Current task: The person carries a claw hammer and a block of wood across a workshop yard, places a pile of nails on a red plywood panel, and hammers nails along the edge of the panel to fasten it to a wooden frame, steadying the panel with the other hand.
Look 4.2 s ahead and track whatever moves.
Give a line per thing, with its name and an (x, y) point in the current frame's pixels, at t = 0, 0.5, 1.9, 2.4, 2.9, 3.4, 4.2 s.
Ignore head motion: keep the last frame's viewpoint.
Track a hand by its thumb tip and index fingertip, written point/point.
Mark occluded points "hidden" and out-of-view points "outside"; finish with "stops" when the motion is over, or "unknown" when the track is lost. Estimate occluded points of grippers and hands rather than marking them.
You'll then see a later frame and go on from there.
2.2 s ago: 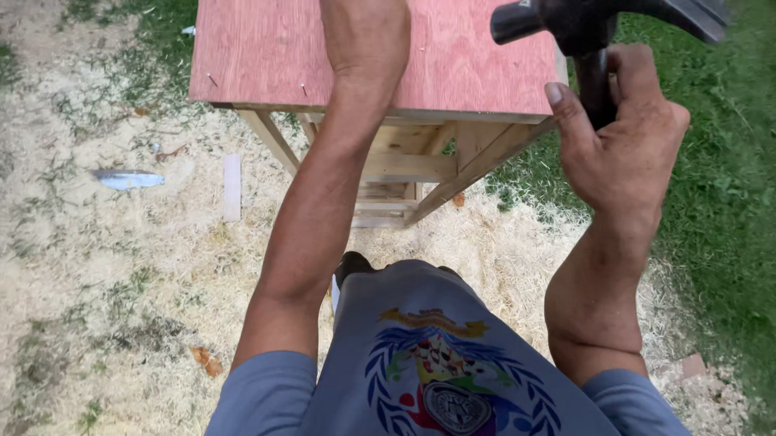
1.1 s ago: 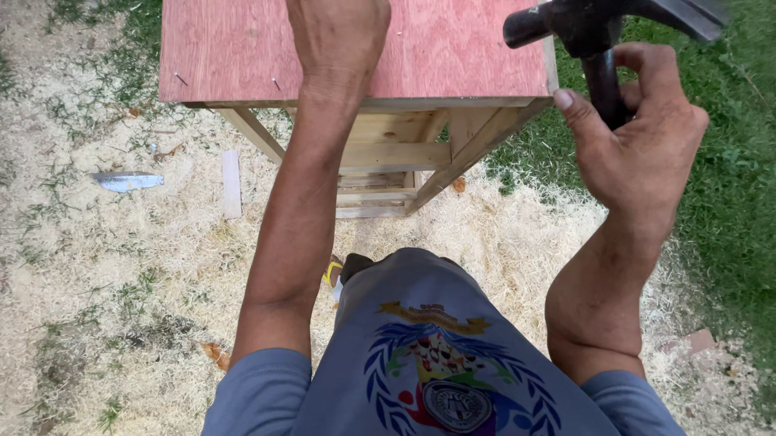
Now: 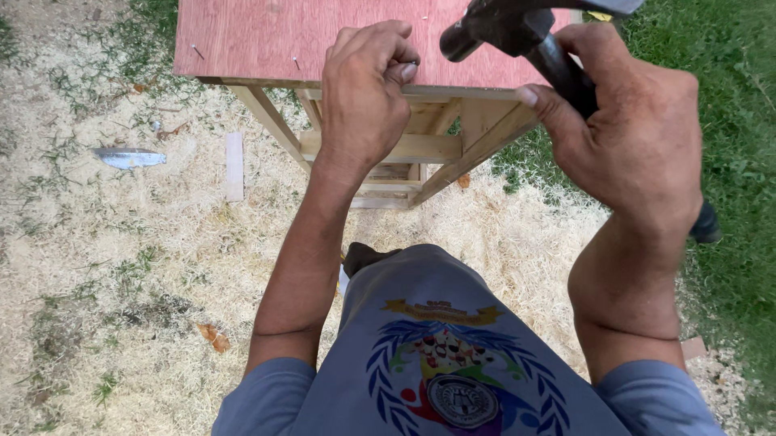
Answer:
black claw hammer: (553, 61) (535, 56) (602, 36) (637, 60) (618, 74) (657, 75) (638, 80)
right hand: (524, 89)/(565, 51) (518, 81)/(548, 55) (573, 63)/(609, 45) (604, 81)/(646, 63) (589, 97)/(631, 66) (616, 96)/(667, 74) (607, 101)/(648, 76)

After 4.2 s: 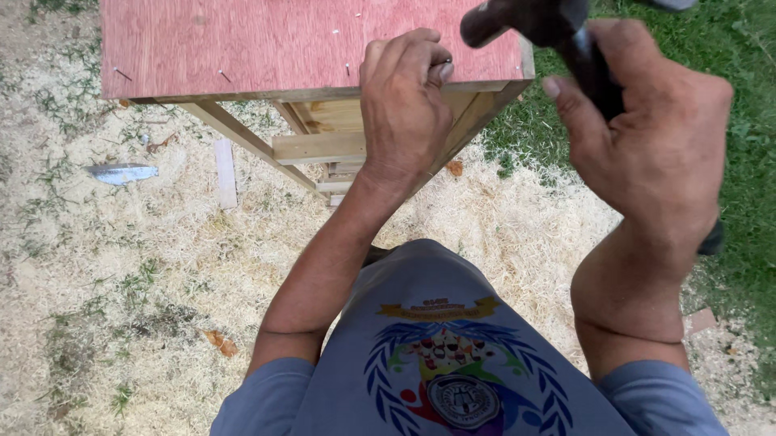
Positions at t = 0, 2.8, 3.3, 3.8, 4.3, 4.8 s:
black claw hammer: (583, 58) (441, 12) (436, 28) (286, 11) (174, 1) outside
small steel nail: (447, 61) (345, 61) stops
right hand: (555, 83)/(592, 54) (422, 52)/outside (422, 67)/(444, 13) (276, 47)/(288, 4) (173, 28)/outside outside

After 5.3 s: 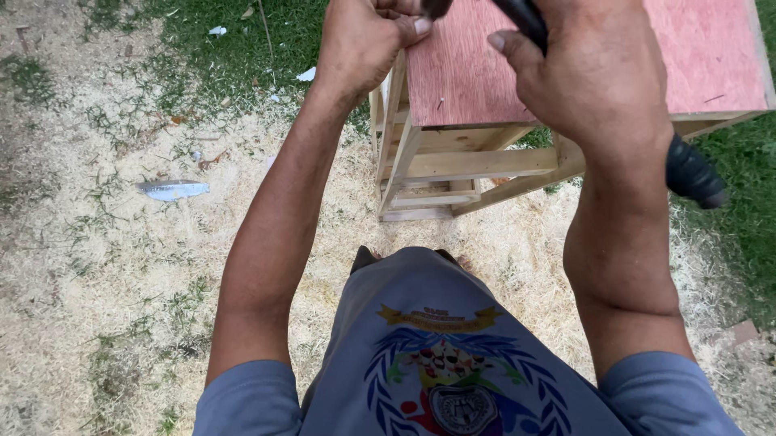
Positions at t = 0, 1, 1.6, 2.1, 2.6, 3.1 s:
black claw hammer: (527, 17) (605, 81) (607, 125) (593, 140) (571, 128) (563, 125)
left hand: (427, 26)/(424, 21) (421, 117)/(412, 81) (417, 113)/(403, 62) (411, 106)/(393, 59) (408, 105)/(394, 54) (411, 106)/(396, 62)
right hand: (504, 43)/(526, 2) (570, 107)/(597, 76) (567, 140)/(608, 129) (557, 160)/(595, 142) (537, 148)/(575, 129) (533, 142)/(570, 109)

